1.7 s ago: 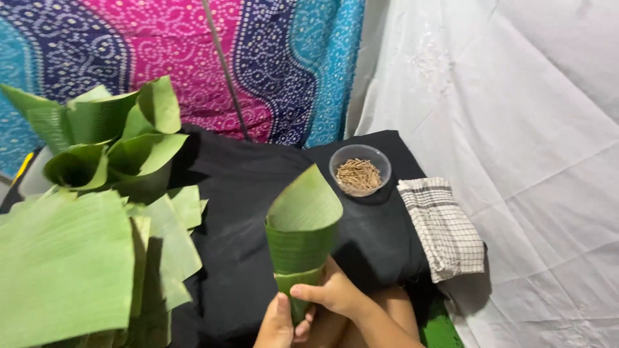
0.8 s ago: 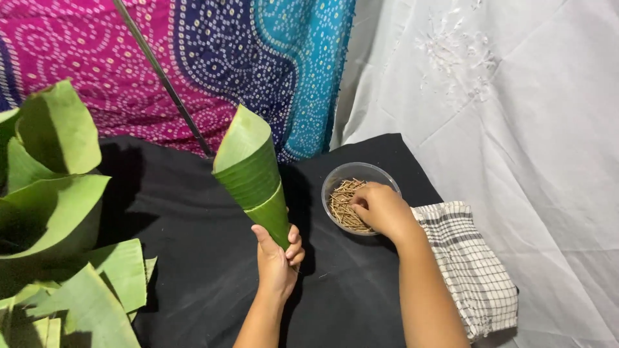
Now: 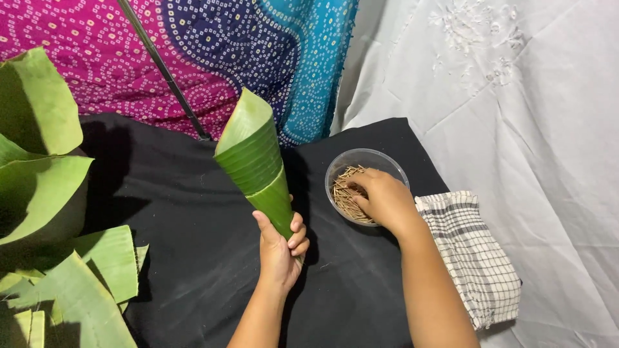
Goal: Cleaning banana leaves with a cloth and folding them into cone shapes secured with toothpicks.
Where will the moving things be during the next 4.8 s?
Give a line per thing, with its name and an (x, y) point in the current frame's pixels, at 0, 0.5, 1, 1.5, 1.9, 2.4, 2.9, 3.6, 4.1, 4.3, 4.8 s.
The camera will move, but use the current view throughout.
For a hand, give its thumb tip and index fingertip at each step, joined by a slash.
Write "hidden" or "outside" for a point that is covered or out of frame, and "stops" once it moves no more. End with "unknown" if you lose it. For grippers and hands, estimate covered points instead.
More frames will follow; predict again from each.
rolled banana leaf cone: (255, 162) (261, 163) (269, 162) (271, 161) (277, 158) (275, 159) (286, 159) stops
wooden toothpick: hidden hidden (314, 207) (304, 206) (303, 209) (299, 209) (308, 207) (307, 208) stops
left hand: (252, 211)/(290, 195) (257, 211)/(295, 196) (259, 207)/(301, 212) (262, 209)/(302, 205) (270, 211)/(301, 202) (267, 211)/(299, 203) (285, 213)/(301, 205) (292, 220)/(304, 206) stops
right hand: (357, 199)/(351, 183) (349, 203)/(345, 199) (319, 207)/(325, 197) (313, 206)/(316, 198) (309, 209)/(313, 206) (301, 214)/(305, 210) (313, 204)/(311, 201) (309, 206)/(310, 204) (310, 207)/(312, 207) stops

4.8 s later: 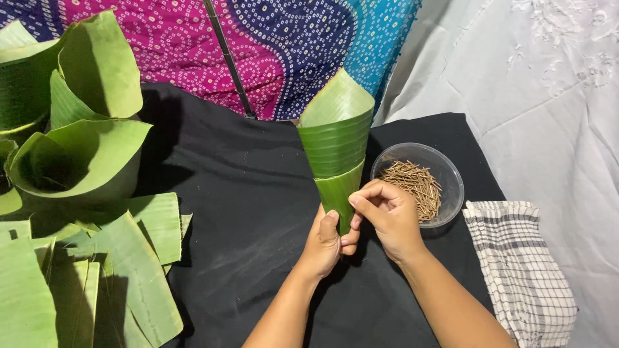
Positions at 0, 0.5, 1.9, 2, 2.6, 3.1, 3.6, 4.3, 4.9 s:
rolled banana leaf cone: (336, 147) (337, 147) outside outside outside outside stops
bunch of cut banana leaves: (24, 298) (24, 298) (24, 298) (24, 298) (24, 298) (24, 298) (120, 253) (189, 202) (136, 170)
left hand: (338, 209)/(348, 196) (343, 208)/(349, 197) (217, 321)/(169, 298) (221, 346)/(191, 318) outside outside outside outside outside
right hand: (351, 198)/(353, 198) (354, 197)/(354, 195) (317, 339)/(317, 227) (305, 293)/(298, 228) outside (58, 168)/(48, 148) (142, 279)/(142, 253) (221, 221)/(220, 207) (178, 201)/(176, 194)

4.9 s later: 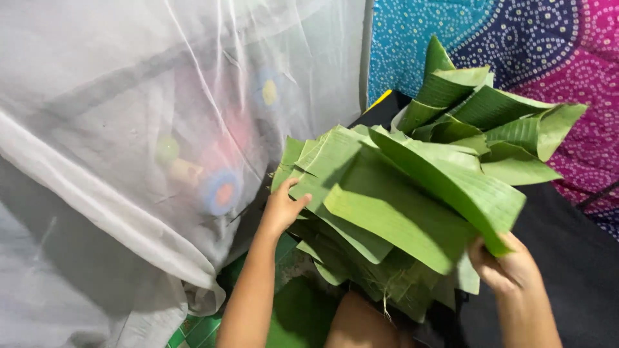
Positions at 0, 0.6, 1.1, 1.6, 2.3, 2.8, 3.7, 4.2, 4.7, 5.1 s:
rectangular banana leaf sheet: hidden hidden hidden hidden hidden (414, 260) (397, 235) (397, 237) (421, 256) (499, 300)
bunch of cut banana leaves: (450, 189) (421, 188) (415, 152) (434, 145) (421, 176) (411, 181) (394, 166) (393, 170) (393, 185) (383, 184)
left hand: (306, 196)/(293, 181) (319, 174)/(311, 156) (309, 195)/(297, 180) (307, 197)/(304, 179) (369, 263)/(373, 212) (357, 227)/(374, 216) (337, 209)/(346, 215) (343, 217)/(349, 213) (350, 227)/(357, 219) (361, 282)/(367, 272)
right hand: (491, 228)/(488, 223) (387, 247)/(395, 203) (446, 190)/(449, 188) (470, 193)/(468, 181) (390, 241)/(383, 213) (471, 263)/(471, 256) (408, 248)/(423, 236) (397, 239)/(409, 236) (475, 278)/(471, 264) outside

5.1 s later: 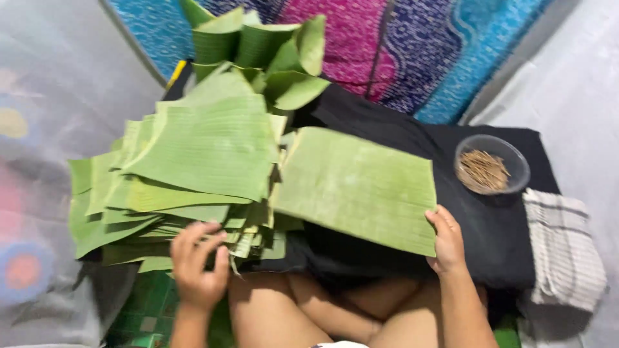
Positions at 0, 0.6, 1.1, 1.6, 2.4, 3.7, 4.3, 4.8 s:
rectangular banana leaf sheet: (356, 190) (372, 239) (409, 239) (414, 218) stops
white checkered cloth: (564, 249) (564, 249) (564, 249) (564, 249) (416, 235) (413, 217) (363, 213) (367, 227)
left hand: (225, 249)/(224, 237) (335, 296)/(343, 279) (316, 228)/(296, 205) (346, 218)/(332, 197) (340, 223)/(335, 204) (337, 231)/(335, 209) stops
right hand: (431, 216)/(422, 207) (429, 284)/(416, 260) (425, 272)/(439, 241) (519, 251)/(542, 237) (418, 229)/(408, 215) (392, 207)/(396, 180) (356, 206)/(341, 183) (354, 223)/(338, 201)

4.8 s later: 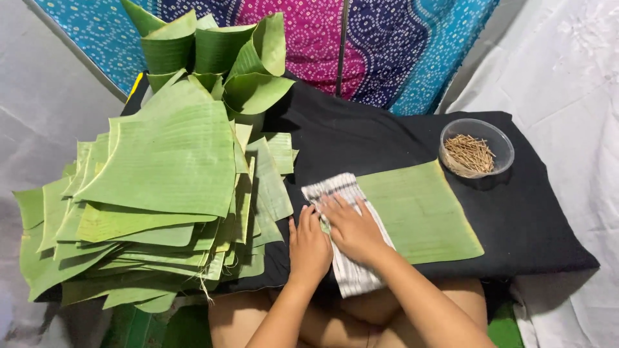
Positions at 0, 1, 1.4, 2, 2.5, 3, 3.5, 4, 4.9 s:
rectangular banana leaf sheet: (401, 215) (401, 215) (401, 215) (401, 215) (401, 215) (401, 215) (401, 215) (401, 215) (409, 228)
white checkered cloth: (350, 232) (375, 249) (364, 256) (375, 256) (382, 252) (419, 245) (401, 228) (380, 231) (480, 222)
left hand: (319, 235)/(318, 217) (318, 224)/(317, 205) (317, 224)/(315, 206) (318, 222)/(315, 206) (331, 222)/(317, 207) (332, 225)/(316, 209) (343, 230)/(327, 205) (338, 233)/(324, 207) (333, 284)/(347, 256)
right hand: (336, 229)/(318, 208) (365, 261)/(342, 244) (352, 270)/(329, 253) (382, 279)/(351, 265) (388, 275)/(357, 264) (422, 248)/(398, 229) (374, 210)/(370, 186) (345, 217)/(339, 197) (488, 200)/(485, 189)

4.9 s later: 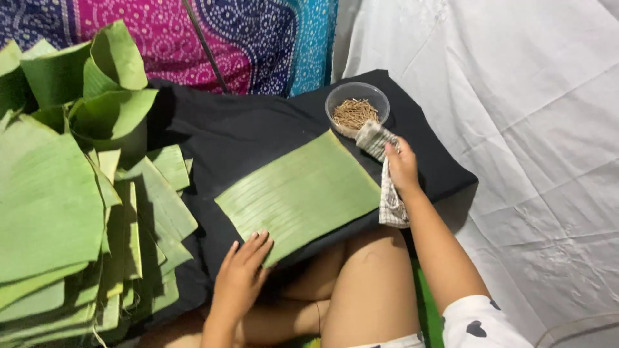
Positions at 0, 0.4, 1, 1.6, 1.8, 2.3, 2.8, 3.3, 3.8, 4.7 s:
rectangular banana leaf sheet: (300, 196) (286, 169) (285, 196) (264, 186) stops
white checkered cloth: (387, 169) (395, 147) (402, 156) (276, 226) (281, 213) (280, 213) (280, 200) (325, 174) (328, 182) (318, 179)
left hand: (265, 271)/(270, 240) (200, 218)/(209, 209) (242, 220)/(209, 195) (251, 245)/(235, 230) (254, 245)/(227, 227) (257, 244)/(226, 225) (266, 238)/(223, 223) (273, 254)/(215, 222) (263, 243)/(222, 224) (268, 245)/(219, 228)
right hand: (388, 147)/(384, 138) (398, 130)/(402, 120) (414, 135)/(412, 126) (238, 239)/(225, 220) (246, 214)/(235, 196) (244, 211)/(234, 196) (248, 200)/(238, 182) (295, 168)/(293, 146) (302, 176)/(299, 152) (287, 182)/(283, 157)

